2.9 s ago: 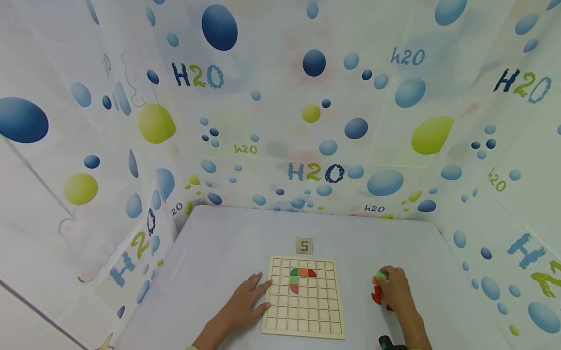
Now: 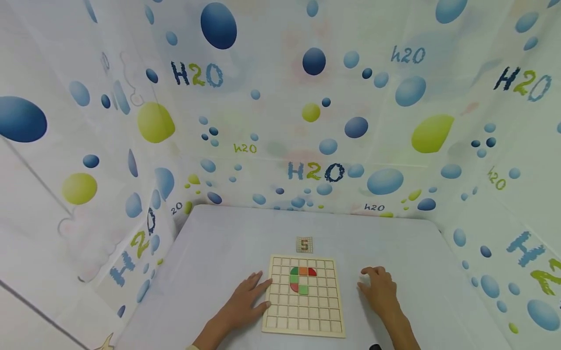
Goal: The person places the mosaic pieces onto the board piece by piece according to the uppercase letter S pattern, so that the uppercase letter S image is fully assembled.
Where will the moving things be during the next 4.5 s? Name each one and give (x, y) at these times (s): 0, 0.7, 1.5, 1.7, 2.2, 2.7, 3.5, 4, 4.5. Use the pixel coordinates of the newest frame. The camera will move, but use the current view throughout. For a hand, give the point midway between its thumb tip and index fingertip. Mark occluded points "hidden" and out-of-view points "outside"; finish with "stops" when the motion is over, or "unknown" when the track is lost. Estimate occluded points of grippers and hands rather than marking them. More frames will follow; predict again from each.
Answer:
red quarter-circle tile: hidden (379, 286) (378, 285) (378, 285) (373, 282) (330, 287) (313, 289) stops
right hand: (353, 280) (372, 286) (369, 285) (369, 286) (362, 284) (320, 288) (302, 292) (304, 295) (319, 282)

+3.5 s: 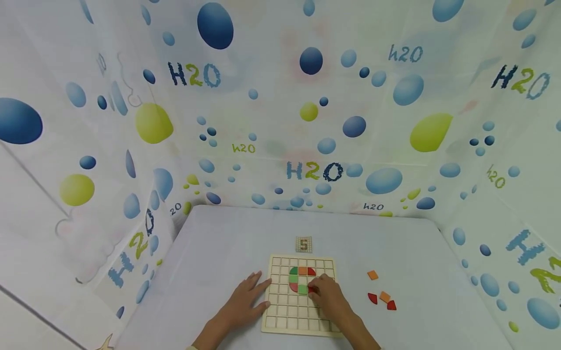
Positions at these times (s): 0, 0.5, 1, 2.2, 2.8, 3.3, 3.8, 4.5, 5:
orange square tile: (373, 275) (373, 275) (373, 275) (368, 276) (320, 295) (312, 301) stops
right hand: (301, 292) (303, 295) (318, 282) (362, 278) (311, 295) (305, 303) (304, 305) (305, 305) (334, 292)

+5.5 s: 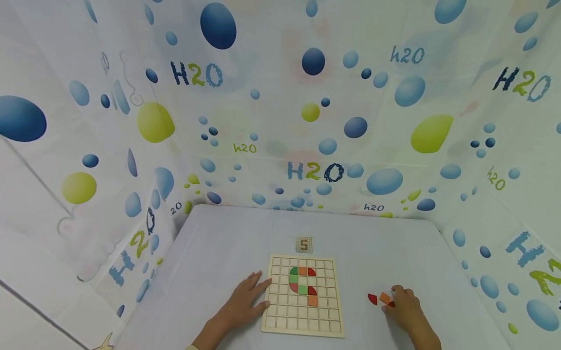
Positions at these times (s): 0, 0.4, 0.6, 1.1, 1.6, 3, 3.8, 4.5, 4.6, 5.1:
red quarter-circle tile: (392, 304) (393, 303) (392, 302) (393, 302) (393, 299) (394, 308) (388, 301) (322, 304) (316, 305) (312, 309)

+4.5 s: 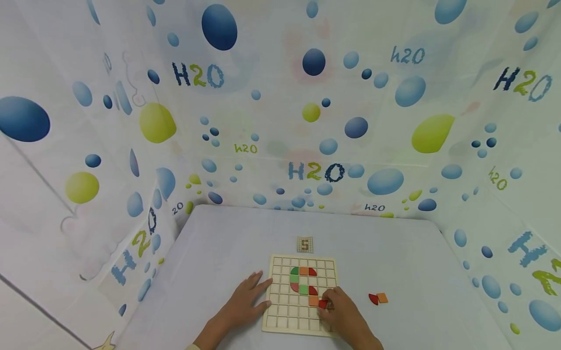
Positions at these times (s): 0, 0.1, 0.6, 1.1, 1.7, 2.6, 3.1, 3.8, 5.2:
red quarter-circle tile: (323, 304) (317, 305) (313, 309) stops
orange square tile: (382, 297) (382, 297) (382, 297) (382, 297) (382, 297) (382, 297) (382, 297) (381, 297) (340, 289)
right hand: (312, 307) (307, 309) (303, 312) (304, 314) (301, 313) (305, 314) (306, 314) (370, 294) (331, 290)

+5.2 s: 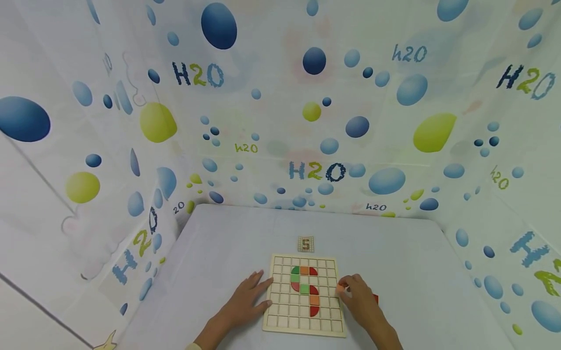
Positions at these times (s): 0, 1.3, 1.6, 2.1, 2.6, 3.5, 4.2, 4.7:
orange square tile: (341, 289) (303, 310) (303, 311) (304, 312) (304, 311) (304, 311) (304, 311) hidden
red quarter-circle tile: (376, 297) (376, 297) (376, 297) (376, 297) (375, 297) (373, 297) (340, 292) (298, 303)
right hand: (331, 290) (294, 313) (294, 313) (296, 312) (349, 294) (363, 300) (330, 295) (290, 305)

